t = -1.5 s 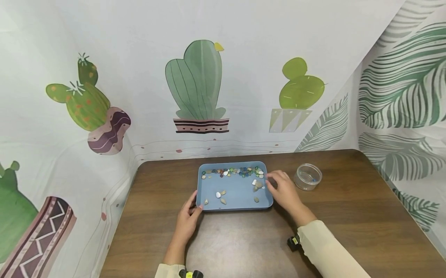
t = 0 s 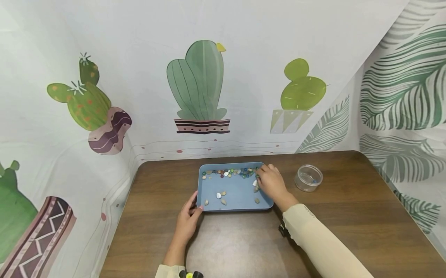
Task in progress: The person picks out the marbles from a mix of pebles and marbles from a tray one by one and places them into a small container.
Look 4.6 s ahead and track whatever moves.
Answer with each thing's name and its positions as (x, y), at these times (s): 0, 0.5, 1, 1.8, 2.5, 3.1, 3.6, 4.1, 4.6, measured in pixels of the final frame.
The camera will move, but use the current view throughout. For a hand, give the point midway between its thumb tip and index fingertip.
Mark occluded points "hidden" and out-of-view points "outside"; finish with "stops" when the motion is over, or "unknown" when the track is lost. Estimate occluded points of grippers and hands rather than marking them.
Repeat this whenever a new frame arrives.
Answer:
clear greenish glass marble: (258, 175) (257, 175) (257, 176) (257, 176) (258, 178) (262, 177) (268, 177) (282, 176) (295, 177)
right hand: (259, 176) (259, 177) (258, 177) (258, 177) (259, 177) (263, 177) (270, 178) (284, 177) (298, 178)

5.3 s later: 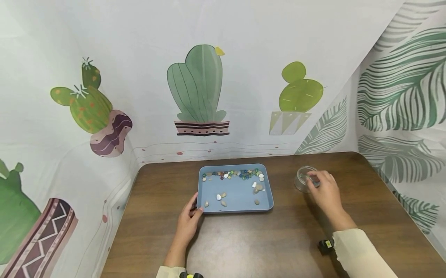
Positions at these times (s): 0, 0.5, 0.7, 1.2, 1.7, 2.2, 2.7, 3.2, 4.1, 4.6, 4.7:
right hand: (311, 177) (313, 177) (312, 175) (307, 176) (299, 176) (289, 177) (278, 179) (269, 180) (254, 181) (249, 181) (248, 180)

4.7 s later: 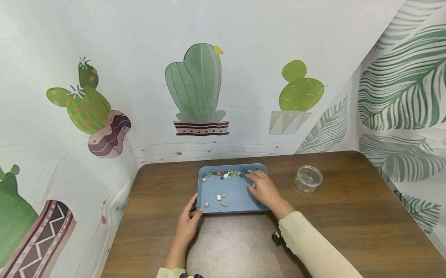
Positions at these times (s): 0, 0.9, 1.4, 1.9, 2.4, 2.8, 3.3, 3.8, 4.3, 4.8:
pale translucent glass marble: hidden hidden (242, 181) (242, 184) (244, 185) (248, 180) (257, 179) (271, 174) (286, 175) (298, 177)
right hand: (248, 180) (244, 181) (243, 184) (243, 187) (245, 187) (249, 182) (258, 179) (273, 175) (288, 176) (301, 177)

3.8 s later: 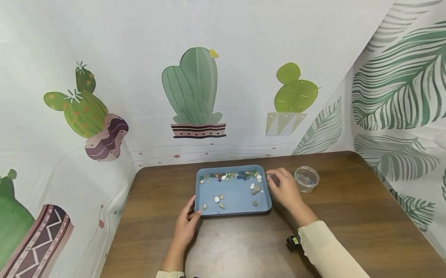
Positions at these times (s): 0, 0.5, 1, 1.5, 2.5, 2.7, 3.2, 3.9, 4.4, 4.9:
pale translucent glass marble: (268, 175) (283, 176) (295, 177) (304, 177) (303, 176) hidden hidden hidden hidden hidden
right hand: (270, 176) (284, 176) (298, 177) (307, 178) (305, 176) (303, 177) (295, 177) (279, 178) (268, 179) (260, 181)

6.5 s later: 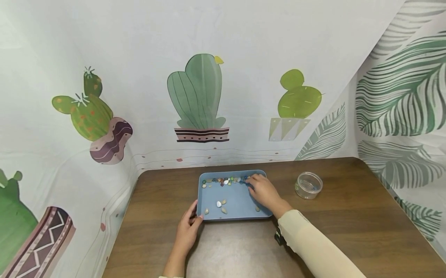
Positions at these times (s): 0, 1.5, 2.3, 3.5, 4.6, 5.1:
dark blue glass marble: (247, 182) (247, 185) (253, 183) (288, 181) (306, 181) hidden
right hand: (249, 186) (249, 188) (254, 185) (290, 182) (309, 183) (310, 181)

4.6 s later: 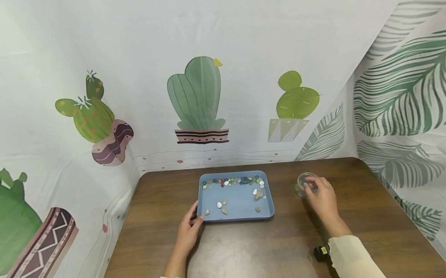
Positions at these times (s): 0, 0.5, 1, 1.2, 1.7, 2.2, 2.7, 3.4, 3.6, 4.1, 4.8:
right hand: (309, 183) (309, 181) (304, 182) (301, 181) (288, 182) (273, 184) (265, 184) (258, 183) stops

